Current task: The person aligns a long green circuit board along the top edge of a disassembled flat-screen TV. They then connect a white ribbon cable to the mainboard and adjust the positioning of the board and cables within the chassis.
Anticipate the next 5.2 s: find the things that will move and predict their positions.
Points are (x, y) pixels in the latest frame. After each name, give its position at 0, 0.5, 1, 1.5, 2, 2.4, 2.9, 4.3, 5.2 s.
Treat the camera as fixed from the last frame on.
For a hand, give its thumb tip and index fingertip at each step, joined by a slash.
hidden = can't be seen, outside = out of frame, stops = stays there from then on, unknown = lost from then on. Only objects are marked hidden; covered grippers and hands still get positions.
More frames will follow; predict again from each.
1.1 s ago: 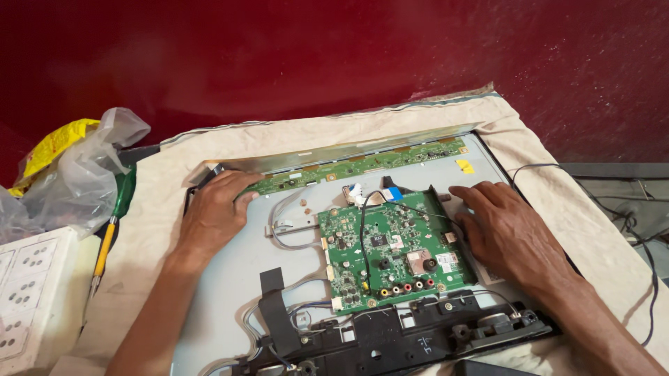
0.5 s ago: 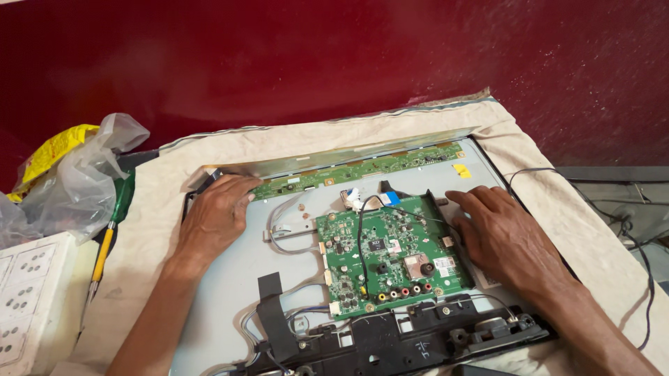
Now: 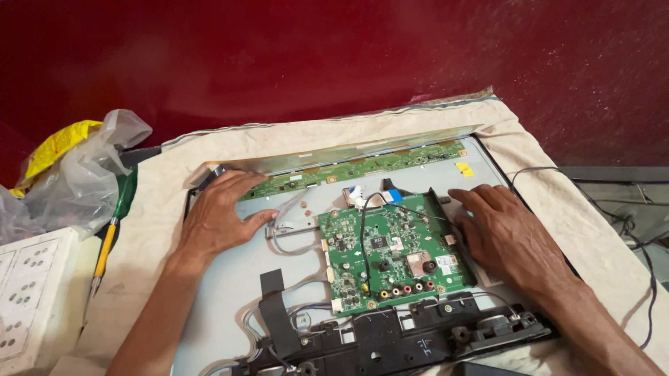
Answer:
left hand: (274, 217)/(263, 178) (279, 217)/(265, 181) (273, 207)/(265, 182) (270, 204)/(265, 182) (269, 202)/(269, 180) (269, 202)/(268, 176) (252, 207)/(266, 179) (187, 173)/(251, 153) (267, 221)/(282, 162)
right hand: (463, 222)/(456, 195) (463, 224)/(455, 195) (466, 218)/(465, 183) (459, 211)/(480, 183) (530, 159)/(505, 157) outside/(533, 116) outside/(529, 255) (585, 154)/(480, 162) (545, 179)/(454, 163)

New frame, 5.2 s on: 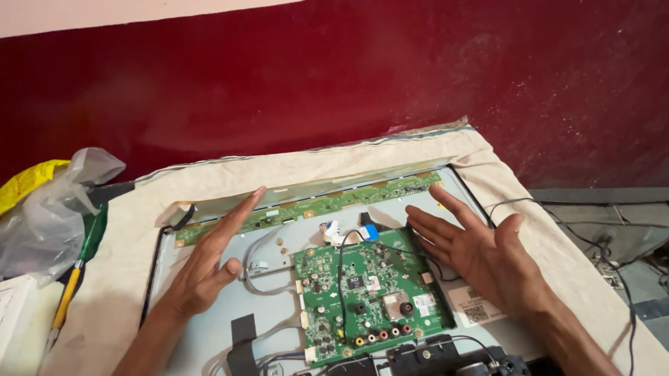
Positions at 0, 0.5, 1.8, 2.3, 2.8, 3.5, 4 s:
long silver foil cover strip with yellow edge: (311, 189) (312, 188) (312, 186) (313, 182) (320, 177) (316, 178) hidden
left hand: (234, 262)/(254, 193) (256, 268)/(269, 197) (255, 265)/(269, 196) (275, 248)/(258, 187) (269, 236)/(247, 189) (267, 235)/(246, 190) unknown
right hand: (518, 213)/(430, 190) (512, 214)/(433, 193) (513, 203)/(434, 195) (503, 202)/(430, 197) stops

